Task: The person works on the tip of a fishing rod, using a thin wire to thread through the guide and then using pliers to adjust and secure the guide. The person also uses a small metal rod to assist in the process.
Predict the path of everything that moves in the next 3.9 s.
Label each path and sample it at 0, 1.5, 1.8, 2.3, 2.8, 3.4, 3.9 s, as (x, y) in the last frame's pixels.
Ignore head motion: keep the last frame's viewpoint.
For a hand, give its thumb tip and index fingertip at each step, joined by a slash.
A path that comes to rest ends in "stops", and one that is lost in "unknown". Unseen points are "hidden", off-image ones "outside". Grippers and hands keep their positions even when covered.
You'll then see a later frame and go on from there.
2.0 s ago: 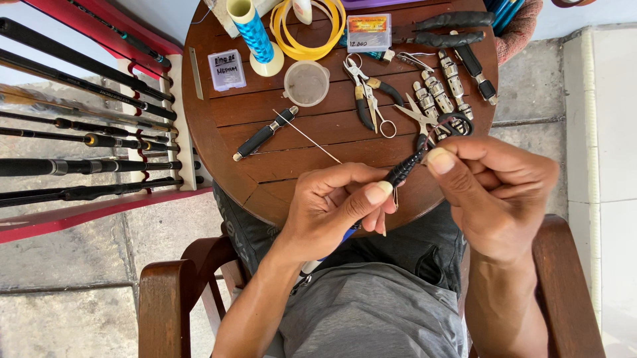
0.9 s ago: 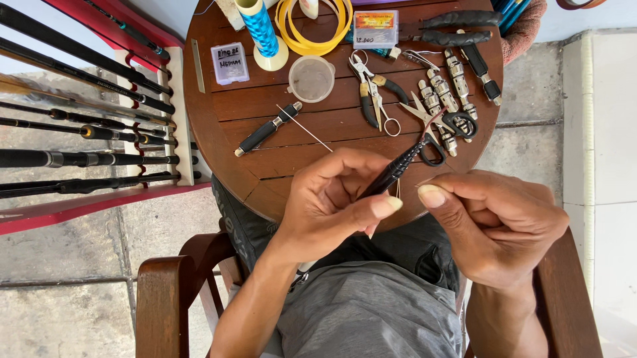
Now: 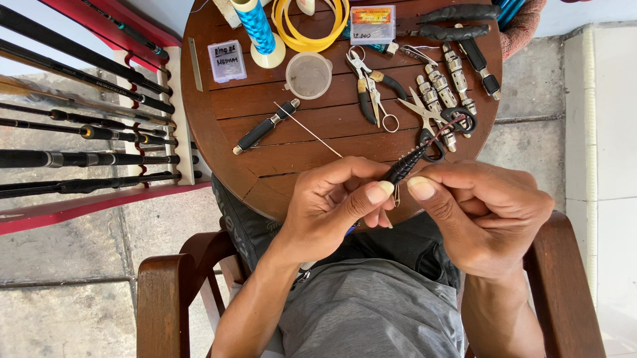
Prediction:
blue, white and black telescopic fishing rod: (352, 228) (401, 167) stops
left hand: (382, 191)/(394, 182) (383, 177)/(389, 199) (384, 178)/(386, 184) (380, 178)/(383, 189) (385, 177)/(385, 187) (385, 177)/(388, 187) (389, 181)/(402, 173)
right hand: (415, 181)/(424, 176) (399, 184)/(408, 183) (400, 186)/(408, 177) (399, 184)/(403, 186) (403, 182)/(403, 190) (401, 185)/(402, 190) (400, 182)/(398, 179)

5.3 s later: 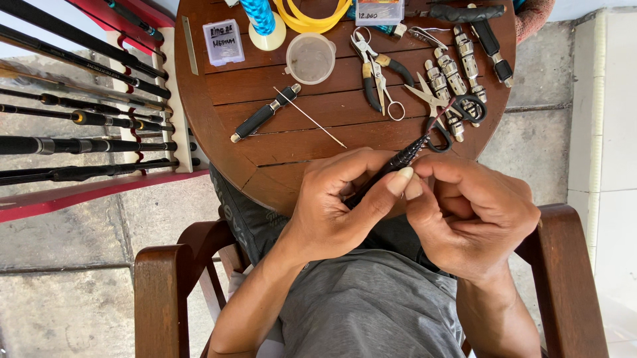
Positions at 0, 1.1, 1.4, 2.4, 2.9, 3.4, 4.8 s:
blue, white and black telescopic fishing rod: (366, 189) (247, 214) (240, 213) (246, 127) (254, 127) (269, 124) (252, 131)
thin metal rod: (310, 117) (310, 117) (310, 117) (336, 91) (345, 89) (332, 134) (334, 93)
left hand: (404, 178)/(409, 176) (245, 101)/(259, 111) (237, 101)/(255, 109) (262, 96)/(269, 99) (271, 98)/(269, 100) (281, 106)/(276, 103) (265, 100)/(257, 95)
right hand: (411, 172)/(414, 169) (392, 90)/(395, 77) (316, 127)/(321, 111) (342, 91)/(344, 93) (354, 99)/(363, 101) (350, 143)/(367, 141) (342, 92)/(343, 95)

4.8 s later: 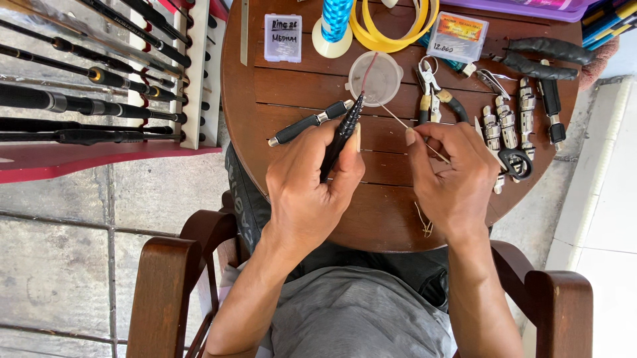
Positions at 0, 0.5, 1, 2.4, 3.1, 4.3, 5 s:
blue, white and black telescopic fishing rod: (329, 164) (333, 165) (355, 160) (328, 178) (336, 190) (421, 205) (449, 211)
thin metal rod: (418, 136) (421, 136) (439, 210) (416, 136) (361, 141) stops
gold nail clippers: (424, 221) (424, 221) (424, 221) hidden hidden (446, 219) (539, 249)
left hand: (353, 135)/(345, 126) (356, 137)/(350, 126) (374, 148)/(363, 143) (357, 153)/(353, 137) (373, 175)/(366, 128) (441, 219)/(435, 185) (439, 229)/(450, 207)
right hand: (415, 130)/(416, 134) (422, 135)/(423, 137) (440, 215)/(460, 213) (413, 148)/(418, 149) (388, 139)/(384, 138) (447, 221)/(445, 228) (526, 278)/(617, 267)

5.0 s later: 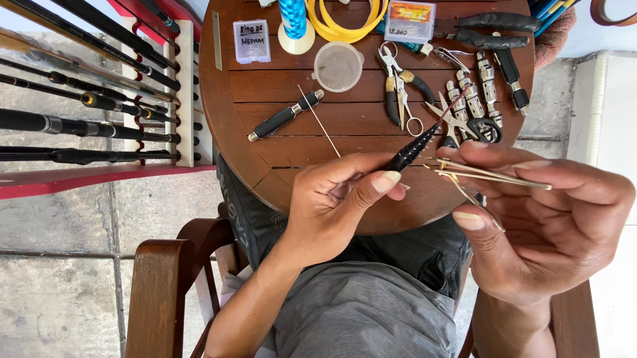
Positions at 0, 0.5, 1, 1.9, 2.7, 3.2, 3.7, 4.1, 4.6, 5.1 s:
blue, white and black telescopic fishing rod: (397, 163) (396, 168) (395, 173) (396, 172) (337, 230) (347, 226) (346, 216) (348, 218) (346, 222) (338, 224)
gold nail clippers: (476, 181) (459, 186) (464, 185) (463, 186) (477, 195) (477, 194) (473, 188) (474, 186) (441, 207) (429, 208)
left hand: (388, 179)/(400, 161) (400, 185)/(404, 160) (404, 189)/(406, 164) (405, 187)/(409, 164) (392, 198)/(404, 170) (408, 193)/(412, 184) (405, 177)/(404, 158) (407, 183)/(408, 180) (404, 199)/(399, 195) (396, 210)/(411, 185)
right hand: (465, 206)/(535, 179) (441, 216)/(519, 190) (451, 217)/(519, 188) (462, 206)/(522, 184) (469, 225)/(530, 191) (472, 221)/(520, 184) (469, 214)/(514, 176) (467, 209)/(516, 179) (428, 229)/(476, 214) (418, 229)/(466, 218)

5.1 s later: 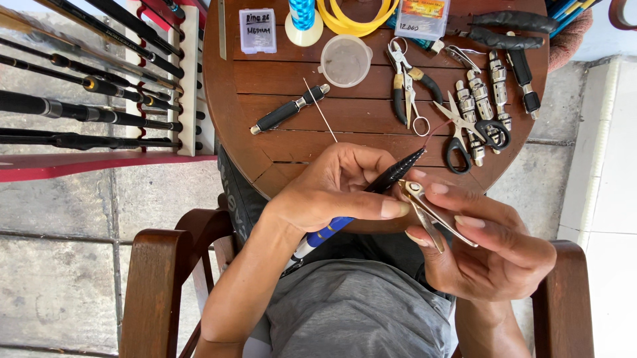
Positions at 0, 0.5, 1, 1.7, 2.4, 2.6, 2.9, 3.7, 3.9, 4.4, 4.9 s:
gold nail clippers: (432, 213) (428, 208) (430, 204) (429, 203) (434, 164) (448, 178) (455, 195) (429, 204) (428, 204) (447, 199) (408, 191)
left hand: (397, 213)/(415, 187) (382, 195)/(387, 199) (391, 188)/(396, 174) (390, 188)/(389, 177) (390, 190)/(389, 154) (391, 187)/(392, 152) (391, 189)/(395, 153) (393, 188)/(391, 165) (394, 187)/(391, 165) (391, 186)/(390, 162) (393, 191)/(387, 153)
right hand: (419, 233)/(470, 225) (414, 227)/(471, 222) (416, 219)/(471, 217) (419, 218)/(473, 220) (421, 169)/(452, 146) (453, 205)/(447, 185) (442, 207)/(501, 182) (414, 221)/(470, 225) (414, 221)/(470, 225) (437, 214)/(491, 220) (412, 169)/(426, 177)

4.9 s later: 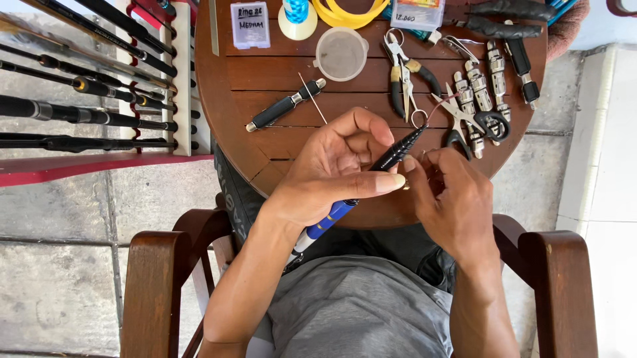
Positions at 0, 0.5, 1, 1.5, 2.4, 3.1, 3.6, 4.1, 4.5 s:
blue, white and black telescopic fishing rod: (336, 212) (336, 212) (343, 216) (345, 210) (315, 224) stops
left hand: (392, 184)/(385, 146) (391, 185)/(384, 138) (390, 180)/(401, 122) (354, 178)/(364, 146) (340, 210)/(351, 182) (343, 211)/(353, 186) (328, 193)/(349, 174) (314, 152)/(338, 156) (308, 149)/(334, 154)
right hand: (410, 161)/(425, 169) (404, 159)/(417, 149) (437, 153)/(402, 156) (412, 148)/(402, 141) (358, 182)/(342, 165) (361, 185)/(345, 169) (467, 45)/(419, 61) outside outside

